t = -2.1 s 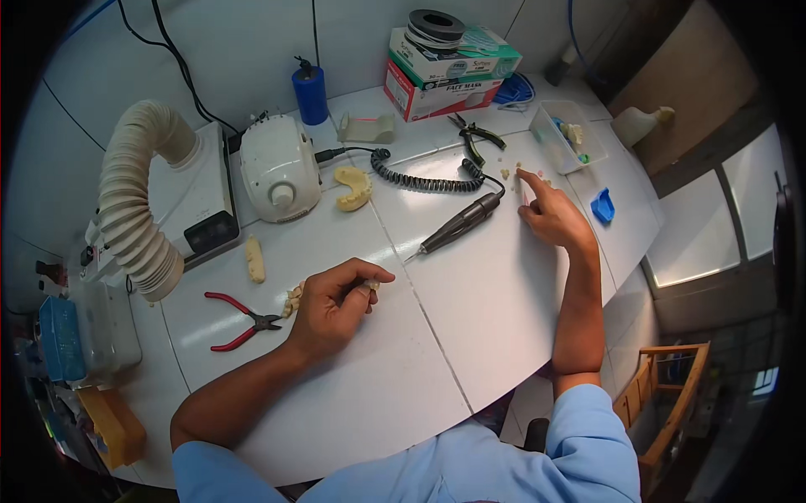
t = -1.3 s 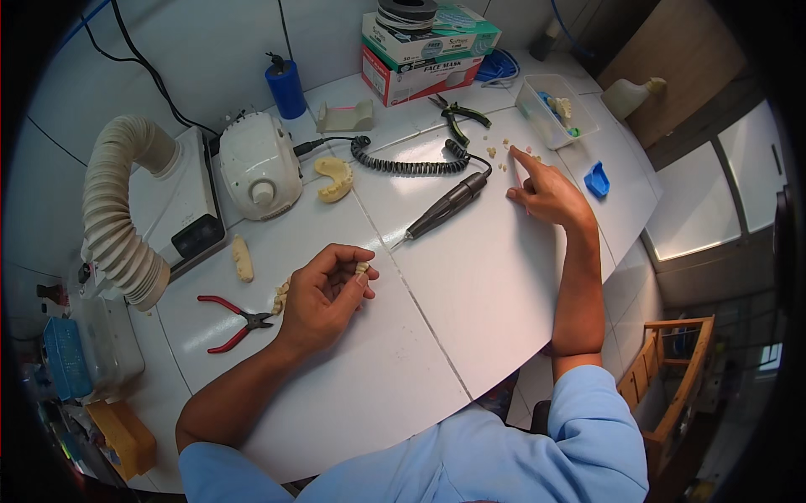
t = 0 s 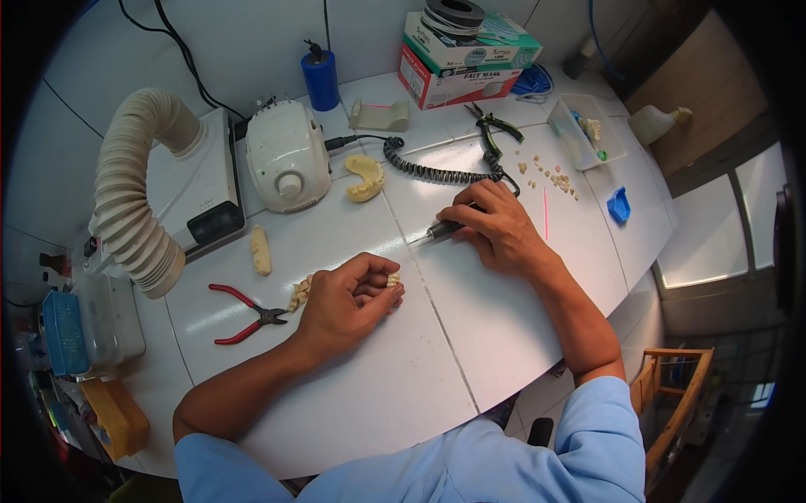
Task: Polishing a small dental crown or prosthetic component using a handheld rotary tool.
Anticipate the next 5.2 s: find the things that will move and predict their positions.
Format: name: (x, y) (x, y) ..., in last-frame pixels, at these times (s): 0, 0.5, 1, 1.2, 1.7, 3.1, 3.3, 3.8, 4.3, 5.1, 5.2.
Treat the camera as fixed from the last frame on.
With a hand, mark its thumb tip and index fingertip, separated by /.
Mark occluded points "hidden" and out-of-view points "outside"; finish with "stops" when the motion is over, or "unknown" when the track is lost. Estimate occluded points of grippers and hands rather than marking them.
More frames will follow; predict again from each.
dark rotary handpiece with coiled cord: (451, 226) (443, 231) (434, 244) (431, 248) (427, 255) (427, 259) (444, 231) (451, 261) (444, 263) (439, 267) (438, 265)
right hand: (455, 239)/(445, 221) (458, 242)/(447, 224) (449, 252)/(437, 238) (447, 256)/(435, 243) (444, 260)/(431, 249) (451, 261)/(426, 249) (454, 245)/(443, 225) (441, 279)/(461, 259) (445, 281)/(453, 263) (437, 286)/(455, 274) (438, 285)/(455, 273)

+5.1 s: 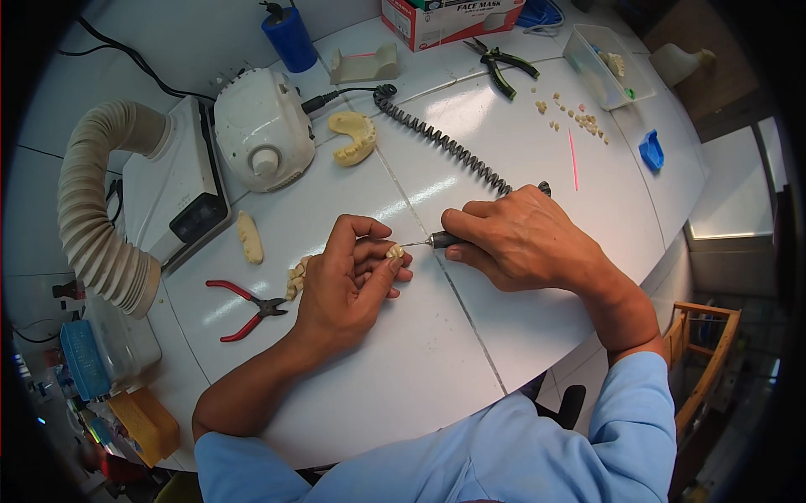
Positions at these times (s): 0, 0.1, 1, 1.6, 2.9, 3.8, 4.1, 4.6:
left hand: (395, 259)/(384, 235) (395, 259)/(384, 235) (392, 263)/(387, 239) (394, 267)/(388, 240) (395, 264)/(388, 240) (396, 266)/(389, 242) (395, 266)/(394, 244) (399, 270)/(408, 248)

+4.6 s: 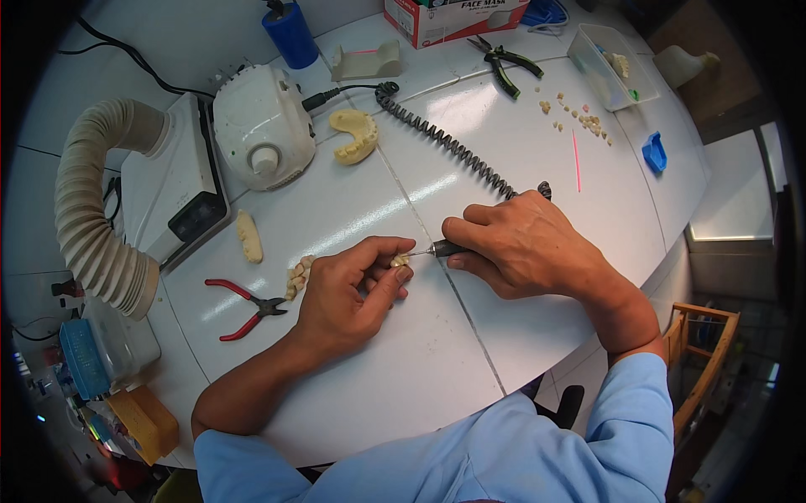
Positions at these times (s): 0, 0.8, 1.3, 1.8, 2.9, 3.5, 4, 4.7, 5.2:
left hand: (400, 270)/(409, 247) (397, 272)/(400, 258) (400, 276)/(394, 252) (401, 277)/(394, 254) (398, 270)/(392, 270) (398, 266)/(393, 269) (397, 266)/(392, 267) (400, 277)/(395, 278) (400, 276)/(393, 280)

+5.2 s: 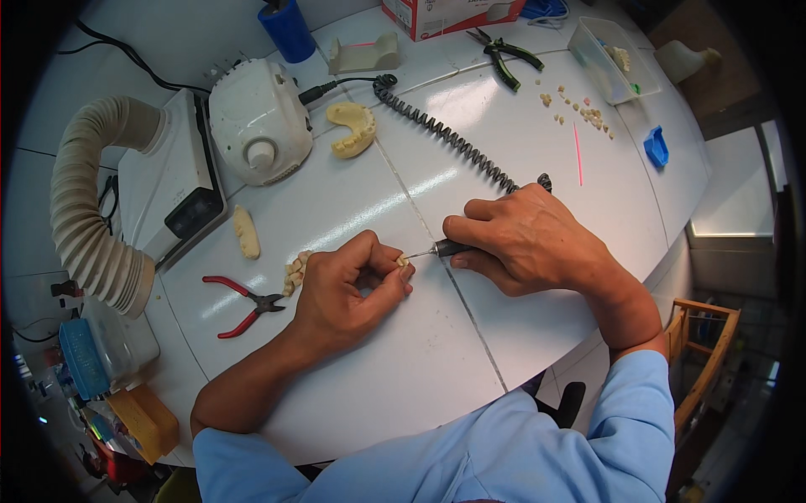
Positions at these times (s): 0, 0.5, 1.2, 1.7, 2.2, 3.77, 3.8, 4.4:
dark rotary handpiece with coiled cord: (450, 248) (449, 241) (447, 239) (451, 243) (461, 247) (467, 254) stops
left hand: (399, 271)/(392, 275) (400, 267)/(396, 263) (398, 260)/(408, 241) (400, 266)/(402, 240) (399, 277)/(391, 246) (403, 282)/(392, 245) (403, 282)/(391, 245) (408, 286)/(397, 249)
right hand: (456, 260)/(469, 239) (456, 256)/(468, 235) (454, 253)/(467, 232) (455, 257)/(470, 237) (464, 261)/(476, 239) (469, 265)/(479, 242) stops

